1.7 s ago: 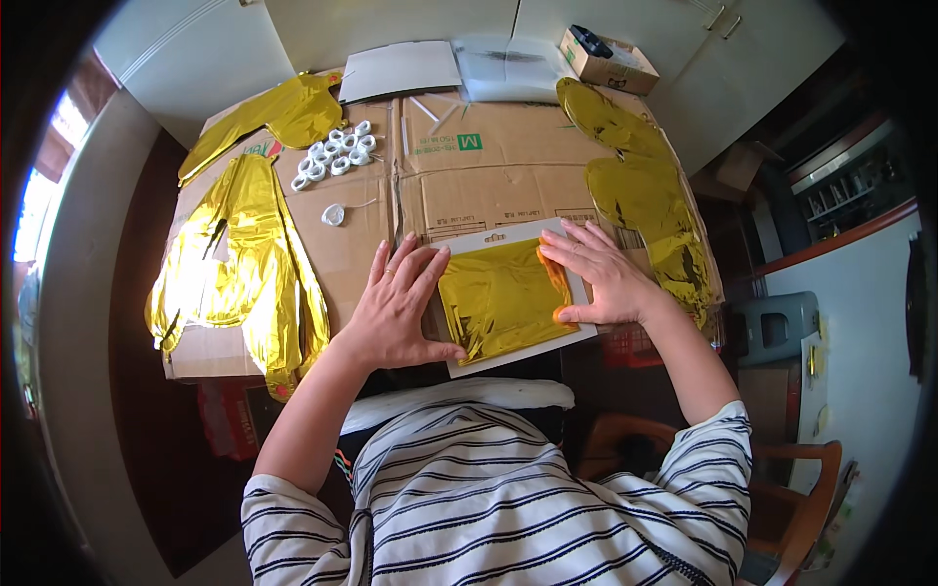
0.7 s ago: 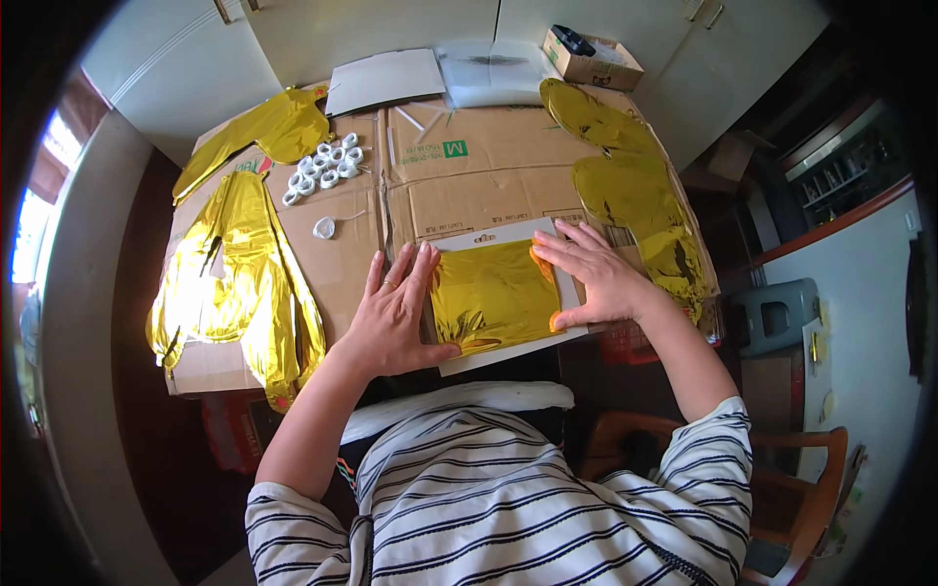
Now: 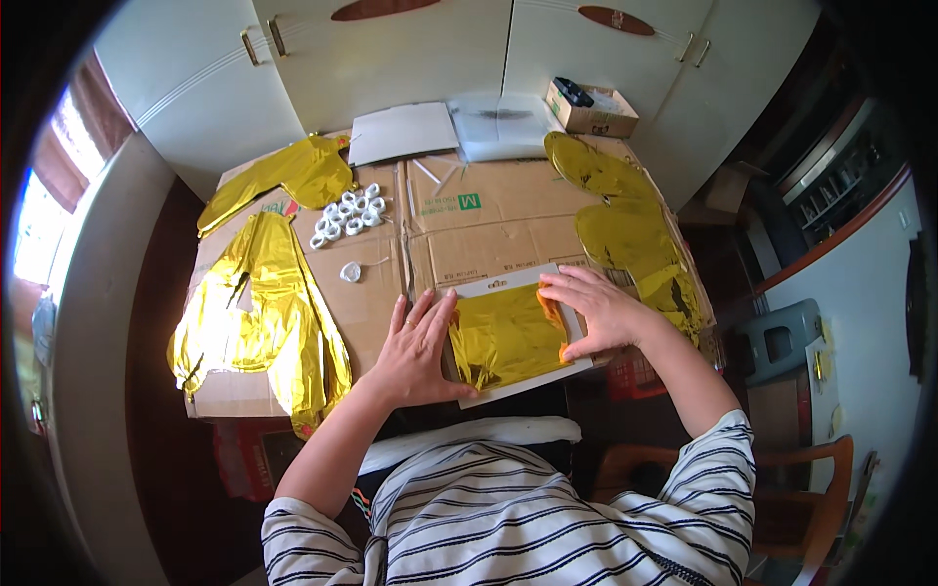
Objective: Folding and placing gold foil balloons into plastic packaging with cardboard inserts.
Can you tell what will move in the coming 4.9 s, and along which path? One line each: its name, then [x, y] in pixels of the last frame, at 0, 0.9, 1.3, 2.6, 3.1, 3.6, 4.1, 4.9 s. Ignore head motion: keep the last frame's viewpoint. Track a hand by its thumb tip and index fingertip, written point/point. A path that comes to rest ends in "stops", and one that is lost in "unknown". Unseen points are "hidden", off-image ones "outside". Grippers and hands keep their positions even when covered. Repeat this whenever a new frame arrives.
clear plastic packaging bag: hidden [500, 125] [481, 118] [407, 223] [436, 222] [442, 234] [449, 250] [440, 246]
left hand: [472, 392]/[448, 290] [450, 350]/[433, 288] [409, 290]/[409, 269] [426, 260]/[385, 238] [436, 257]/[423, 240] [450, 258]/[450, 257] [450, 282]/[450, 270] [431, 252]/[430, 238]
right hand: [569, 355]/[545, 290] [492, 151]/[493, 136] [473, 102]/[474, 104] [454, 247]/[462, 251] [494, 239]/[499, 236] [488, 223]/[493, 223] [484, 227]/[490, 227] [537, 379]/[519, 397]

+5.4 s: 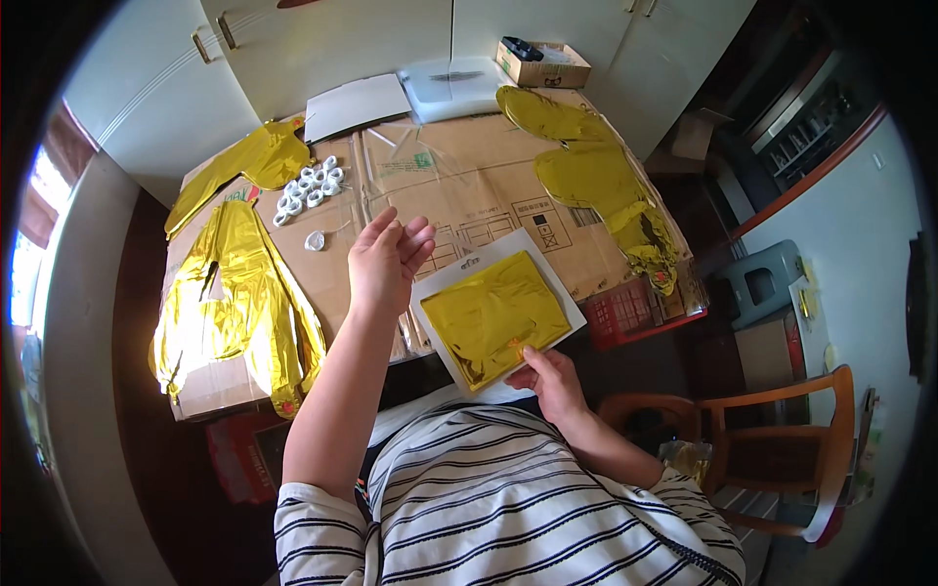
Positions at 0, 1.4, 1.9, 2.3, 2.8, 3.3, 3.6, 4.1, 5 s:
folded gold foil balloon on white card: [495, 315] [523, 363] [520, 361] [513, 372] [510, 371] [508, 369] [506, 377] [510, 375] [516, 372]
clear plastic packaging bag: [399, 212] [401, 317] [404, 333] [404, 338] stops
left hand: [393, 221]/[392, 211] [452, 316]/[437, 283] [458, 350]/[446, 322] [459, 362]/[442, 331] [460, 366]/[440, 331] [457, 365]/[448, 345] [442, 369]/[439, 343] [442, 370]/[437, 344] [450, 380]/[441, 351]
right hand: [526, 344]/[511, 347] [569, 370]/[551, 362] [572, 373]/[562, 371] [563, 388]/[553, 386] [561, 391]/[550, 391] [562, 391]/[552, 389] [560, 395]/[550, 396] [561, 398]/[550, 394] [567, 397]/[558, 402]

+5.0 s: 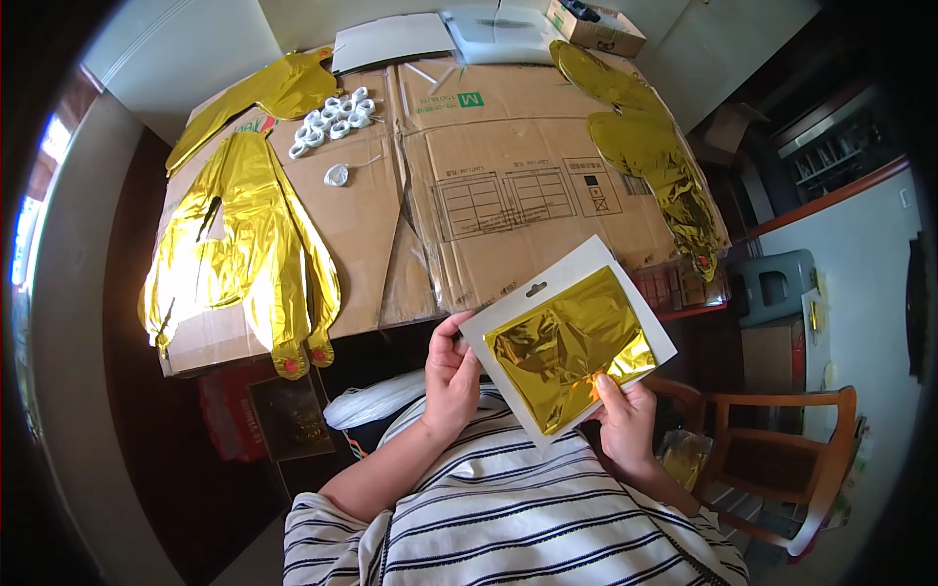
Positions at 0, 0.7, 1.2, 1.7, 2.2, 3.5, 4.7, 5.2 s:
folded gold foil balloon on white card: [569, 346] [564, 343] [559, 353] [561, 353] [538, 342] [535, 324] [502, 286] [495, 258]
clear plastic packaging bag: [425, 297] [421, 297] [423, 292] [421, 293] [429, 286] [478, 269] [498, 280] [491, 256]
left hand: [478, 345]/[470, 312] [473, 342]/[465, 320] [435, 312]/[467, 328] [453, 314]/[481, 319] [444, 321]/[423, 335] [488, 294]/[485, 276] [495, 342]/[512, 302] [499, 353]/[517, 315]
right hand: [602, 376]/[590, 380] [600, 373]/[589, 374] [596, 375]/[585, 372] [596, 382]/[587, 385] [574, 372]/[563, 366] [554, 352]/[542, 346] [539, 345]/[523, 353] [531, 320]/[516, 325]

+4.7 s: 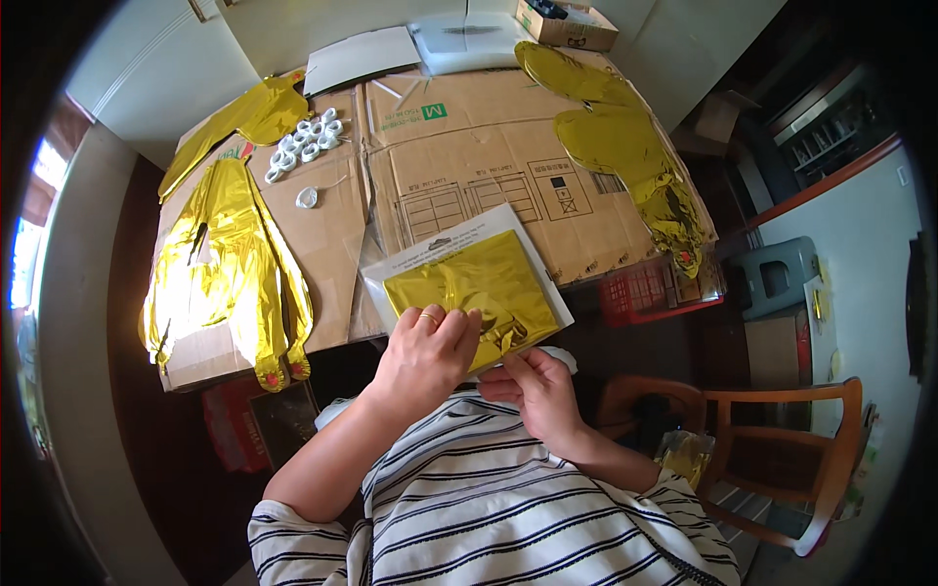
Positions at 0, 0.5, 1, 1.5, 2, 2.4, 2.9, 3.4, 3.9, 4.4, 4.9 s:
folded gold foil balloon on white card: [471, 296] [462, 269] [462, 285] [463, 288] [454, 285] [460, 279] [454, 282] [439, 275] [435, 275] [429, 267] [425, 264]
clear plastic packaging bag: [463, 290] [457, 267] [450, 285] [452, 287] [446, 284] [459, 279] [454, 282] [439, 275] [435, 275] [427, 267] [425, 264]
left hand: [462, 352]/[476, 312] [467, 362]/[481, 324] [388, 224]/[383, 207] [425, 213]/[417, 235] [412, 200]/[413, 208] [414, 392]/[406, 408] [457, 354]/[470, 343] [450, 357]/[459, 341] [420, 349]/[431, 340] [396, 339]/[417, 340] [396, 338]/[412, 343]
right hand: [509, 353]/[495, 362] [501, 328]/[485, 334] [500, 335]/[487, 339] [505, 338]/[491, 343] [496, 333]/[483, 335] [496, 330]/[485, 331] [489, 331]/[477, 336] [477, 323]/[464, 324] [497, 335]/[501, 322] [482, 350]/[469, 333] [447, 357]/[431, 328]

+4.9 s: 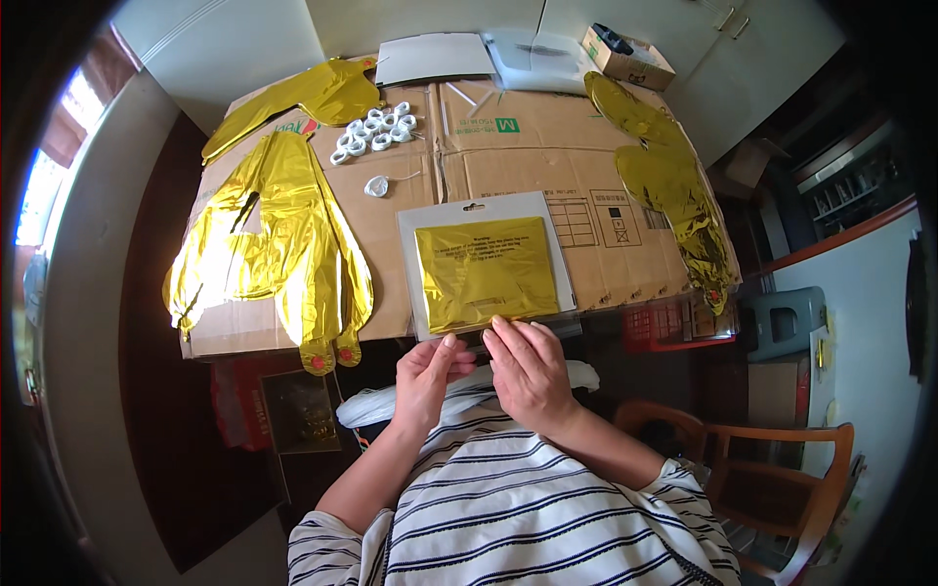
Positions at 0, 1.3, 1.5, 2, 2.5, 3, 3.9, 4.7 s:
folded gold foil balloon on white card: [487, 270] [481, 250] [477, 246] [481, 245] [476, 250] [485, 258] stops
clear plastic packaging bag: [487, 270] [481, 250] [477, 246] [481, 245] [476, 250] [485, 258] stops
left hand: [450, 336]/[461, 343] [449, 328]/[455, 313] [447, 326]/[456, 311] [448, 326]/[456, 313] [449, 327]/[452, 318] [428, 308]/[409, 240] [431, 329]/[407, 213] [428, 337]/[417, 222]
right hand: [498, 360]/[491, 331] [479, 359]/[468, 309] [480, 356]/[465, 306] [485, 354]/[481, 308] [530, 294]/[530, 247] [545, 279]/[544, 225] [564, 309]/[550, 222] [577, 340]/[565, 297]

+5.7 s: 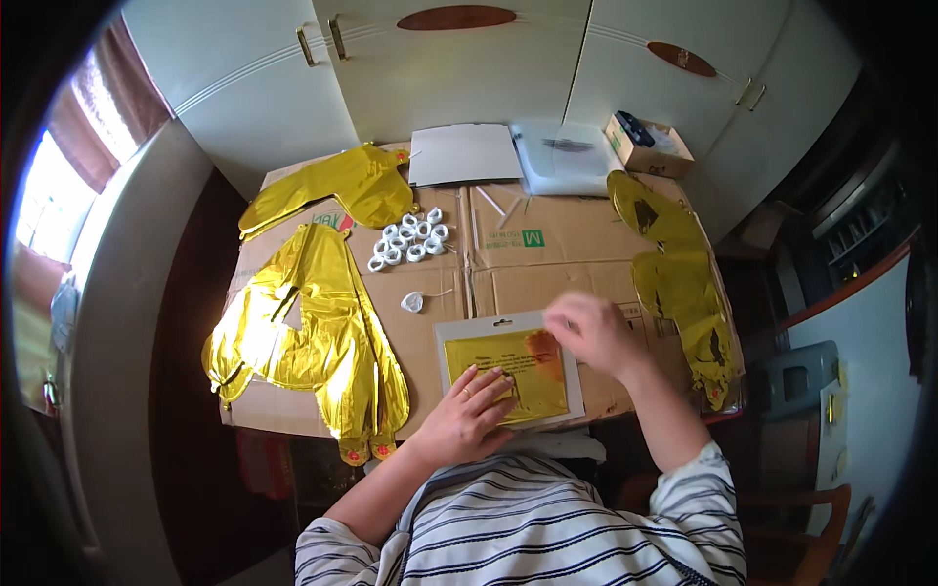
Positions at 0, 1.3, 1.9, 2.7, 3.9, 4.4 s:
folded gold foil balloon on white card: [507, 375] [516, 368] [515, 369] [526, 369] [519, 357] [520, 357]
clear plastic packaging bag: [507, 375] [516, 368] [515, 369] [525, 368] [522, 358] [522, 358]
thin white plastic straw: [510, 212] [558, 437] [581, 386] hidden hidden hidden
left hand: [509, 434]/[515, 400] [510, 420]/[519, 408] [513, 426]/[520, 415] [548, 425]/[578, 413] [551, 410]/[582, 398] [556, 411]/[582, 397]
right hand: [551, 324]/[551, 320] [582, 448]/[585, 450] [591, 410]/[593, 395] [594, 425]/[599, 413] [601, 413]/[609, 405] [597, 424]/[602, 421]

